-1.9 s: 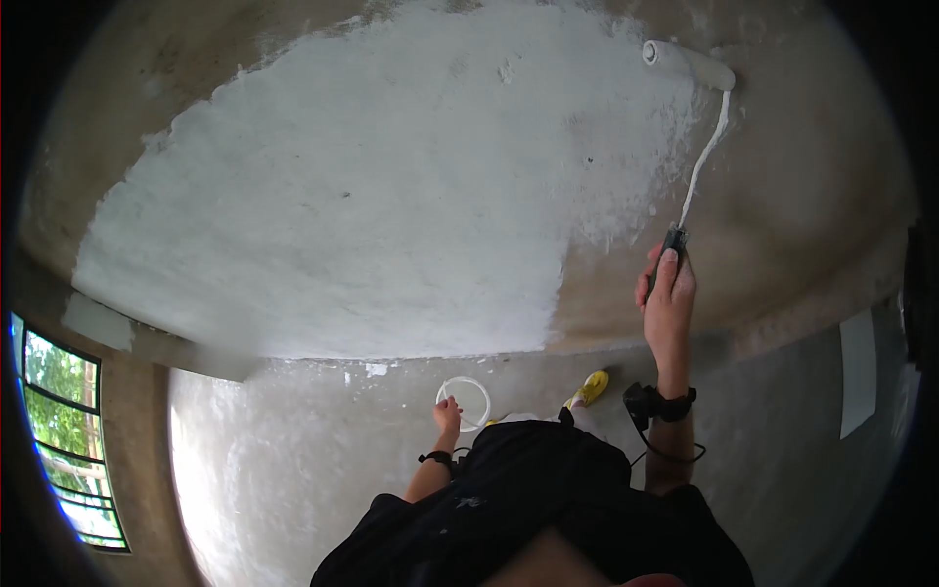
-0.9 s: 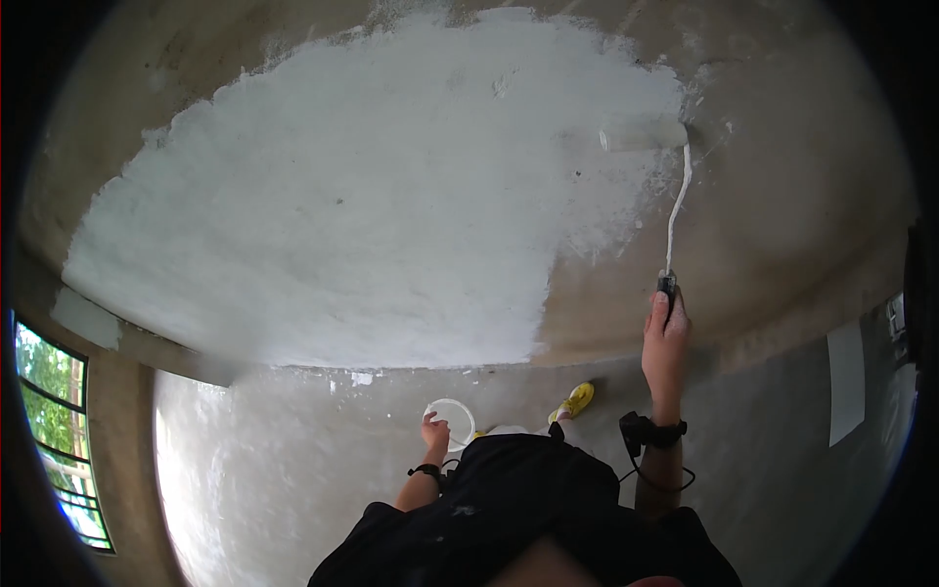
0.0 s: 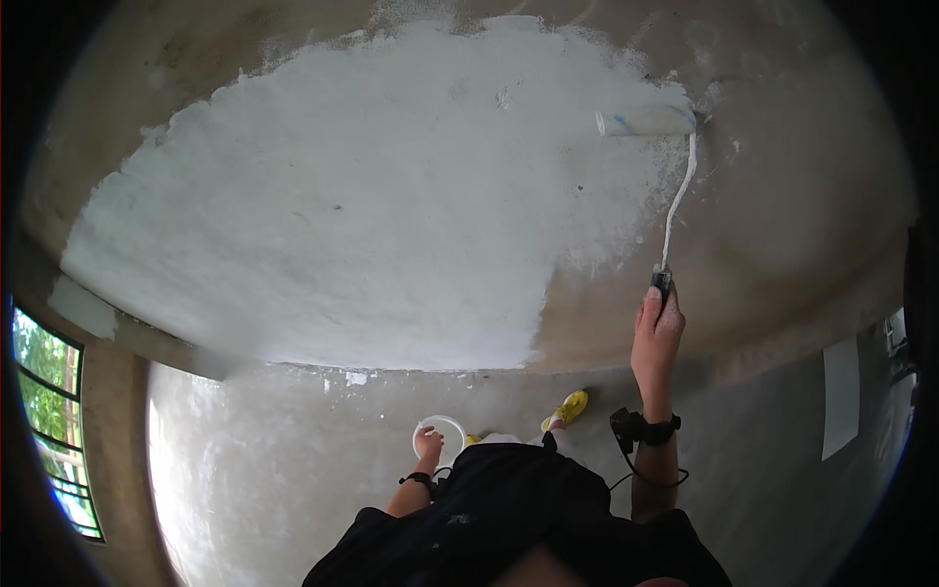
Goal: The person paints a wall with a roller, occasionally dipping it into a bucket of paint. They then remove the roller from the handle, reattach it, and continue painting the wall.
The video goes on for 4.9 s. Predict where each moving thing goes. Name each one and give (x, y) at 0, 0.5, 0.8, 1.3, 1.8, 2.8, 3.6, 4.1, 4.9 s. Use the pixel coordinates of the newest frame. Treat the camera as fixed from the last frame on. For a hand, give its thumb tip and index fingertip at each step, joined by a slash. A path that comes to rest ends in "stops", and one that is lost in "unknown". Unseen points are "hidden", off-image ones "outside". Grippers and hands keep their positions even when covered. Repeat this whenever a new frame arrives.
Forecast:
paint roller: (688, 176) (627, 303) (673, 170) (623, 297) (665, 213) (611, 289) (596, 316) (658, 207) (643, 221)
white paint bucket: (440, 440) (446, 433) (438, 442) (442, 430) (430, 440) (424, 451) (412, 467) (421, 459) (425, 456)
left hand: (436, 433)/(433, 425) (438, 430)/(436, 423) (435, 432)/(435, 426) (432, 427)/(433, 424) (429, 427)/(431, 425) (419, 444)/(421, 441) (400, 461)/(404, 456) (407, 450)/(411, 447) (413, 448)/(416, 446)
right hand: (651, 292)/(647, 287) (606, 362)/(606, 358) (635, 283)/(630, 287) (600, 356)/(592, 364) (620, 290)/(609, 303) (576, 351)/(568, 364) (574, 375)/(568, 389) (612, 297)/(601, 311) (608, 299)/(605, 296)

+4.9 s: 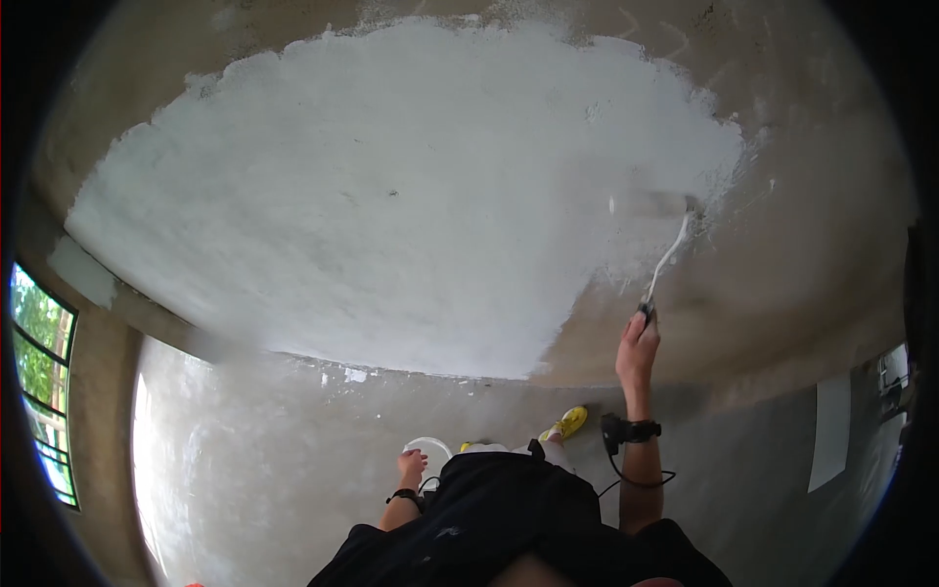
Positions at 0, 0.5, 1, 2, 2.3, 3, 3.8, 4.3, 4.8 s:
paint roller: (676, 244) (625, 321) (591, 365) (644, 332) (681, 308) (754, 197) (624, 349) (614, 361) (603, 364)
white paint bucket: (428, 459) (431, 457) (428, 463) (426, 467) (433, 448) (439, 451) stops
left hand: (417, 450)/(420, 448) (420, 453)/(423, 451) (419, 456)/(422, 454) (419, 454)/(423, 454) (427, 445)/(431, 445) (435, 443)/(438, 442) stops
right hand: (639, 315)/(634, 312) (597, 367)/(596, 367) (581, 410)/(576, 425) (649, 401)/(637, 426) (669, 395)/(653, 419) (704, 277)/(680, 301) (607, 395)/(603, 408) (602, 405)/(603, 427) (605, 393)/(605, 419)

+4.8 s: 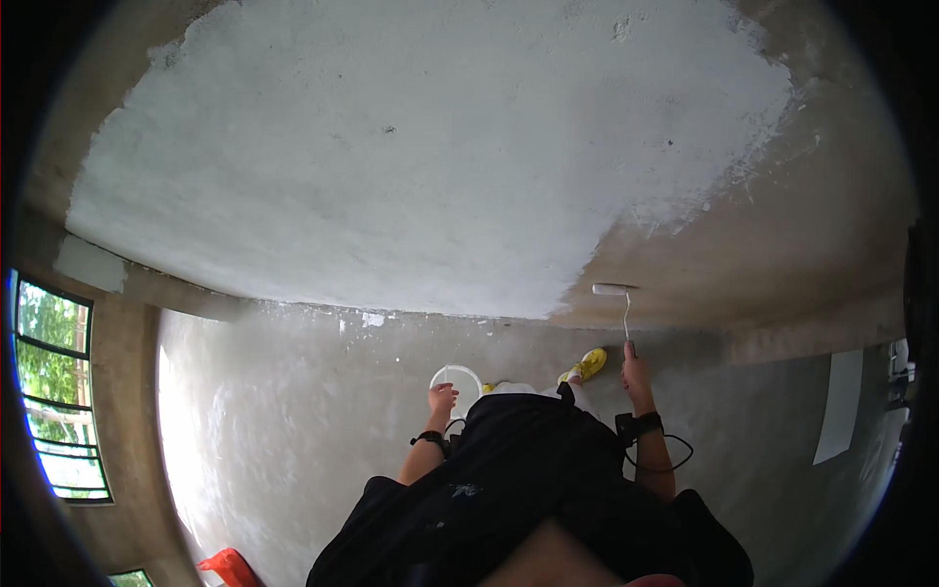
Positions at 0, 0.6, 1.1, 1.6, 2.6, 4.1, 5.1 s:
paint roller: (627, 310) (751, 213) (666, 282) (698, 257) (668, 286) (637, 292) (667, 256)
white paint bucket: (458, 390) (459, 396) (461, 400) (458, 401) (453, 414) (445, 408) (450, 407)
left hand: (449, 386)/(453, 384) (453, 390)/(457, 388) (454, 393)/(458, 391) (451, 399)/(455, 396) (447, 401)/(450, 398) (440, 405)/(444, 406) (440, 403)/(443, 402)
right hand: (627, 341)/(626, 368) (717, 302)/(701, 332) (643, 335)/(636, 358) (671, 326)/(658, 341) (649, 341)/(641, 365) (626, 343)/(618, 365) (644, 322)/(632, 344)

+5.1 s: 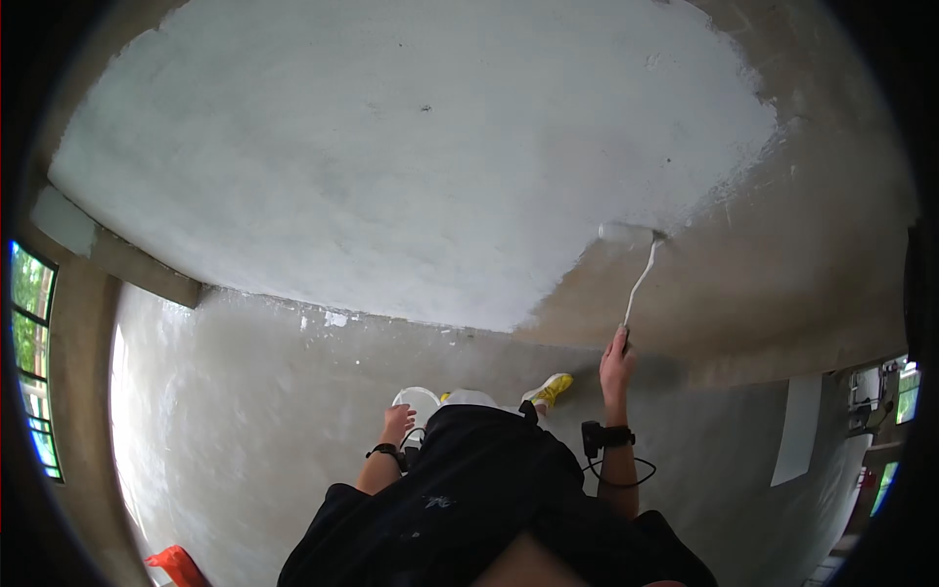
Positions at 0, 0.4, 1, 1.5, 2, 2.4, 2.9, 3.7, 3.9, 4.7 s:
paint roller: (647, 269) (648, 259) (680, 230) (607, 298) (614, 295) (696, 242) (707, 237) (698, 236) (741, 227) (763, 220)
white paint bucket: (417, 409) (410, 409) (412, 419) (409, 415) (404, 428) (492, 349) (753, 305) (744, 347) (758, 345) (557, 305)
left hand: (407, 405)/(409, 405) (408, 402)/(411, 401) (407, 406)/(410, 406) (408, 412)/(408, 416) (397, 416)/(395, 411) (470, 371)/(483, 356) (819, 438)/(825, 317) (814, 511)/(855, 397) (827, 514)/(868, 400) (558, 295)/(559, 314)
right hand: (623, 329)/(610, 350) (618, 313)/(609, 332) (635, 291)/(617, 314) (588, 349)/(583, 370) (604, 350)/(599, 372) (677, 315)/(664, 334) (697, 310)/(682, 330) (659, 330)/(645, 352) (655, 332)/(641, 355) (733, 290)/(714, 317)

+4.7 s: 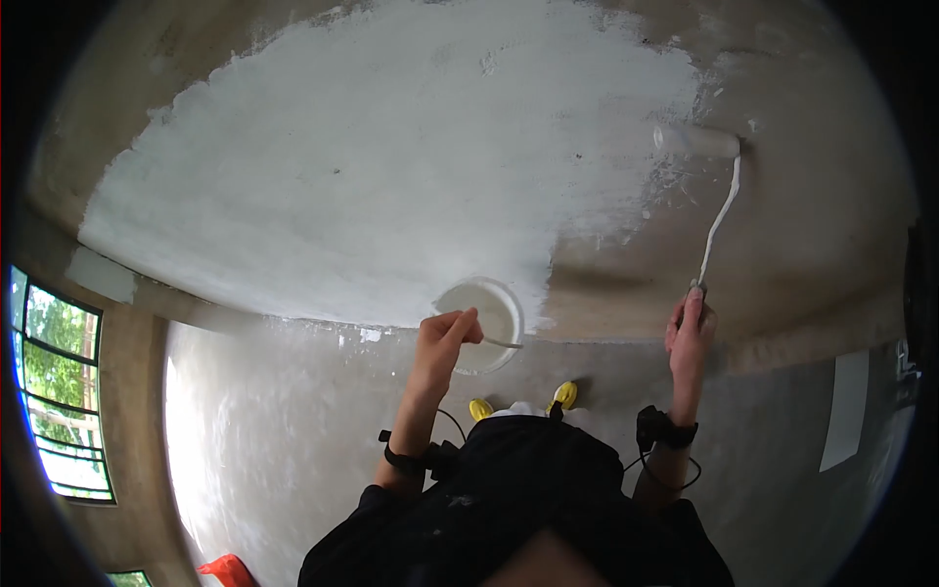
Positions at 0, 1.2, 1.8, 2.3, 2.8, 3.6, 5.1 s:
paint roller: (731, 197) (702, 206) (708, 204) (670, 253) (715, 222) (661, 275) (647, 267)
white paint bucket: (478, 326) (433, 405) (427, 427) (426, 415) (431, 417) (435, 415) (437, 422)
left hand: (475, 318)/(485, 333) (424, 402)/(430, 408) (423, 410)/(429, 416) (426, 410)/(425, 417) (431, 412)/(431, 419) stops
right hand: (698, 287)/(679, 319) (663, 287)/(650, 310) (671, 289)/(660, 314) (641, 317)/(630, 337) (680, 303)/(654, 325) (644, 345)/(629, 371) (621, 328)/(609, 346)

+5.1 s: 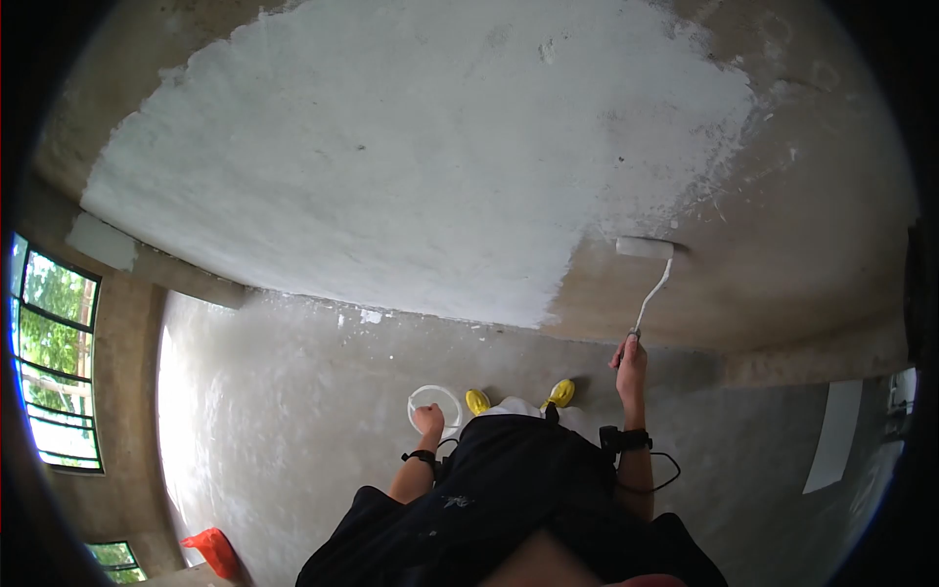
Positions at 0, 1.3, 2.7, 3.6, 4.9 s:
paint roller: (665, 276) (705, 215) (680, 248) (700, 224) (658, 277)
left hand: (435, 404)/(432, 410) (431, 405)/(433, 413) (438, 403)/(436, 414) (437, 406)/(434, 412) (437, 388)/(438, 392)
right hand: (634, 334)/(619, 352) (670, 289)/(653, 307) (645, 312)/(633, 329) (658, 297)/(642, 317) (638, 344)/(624, 369)

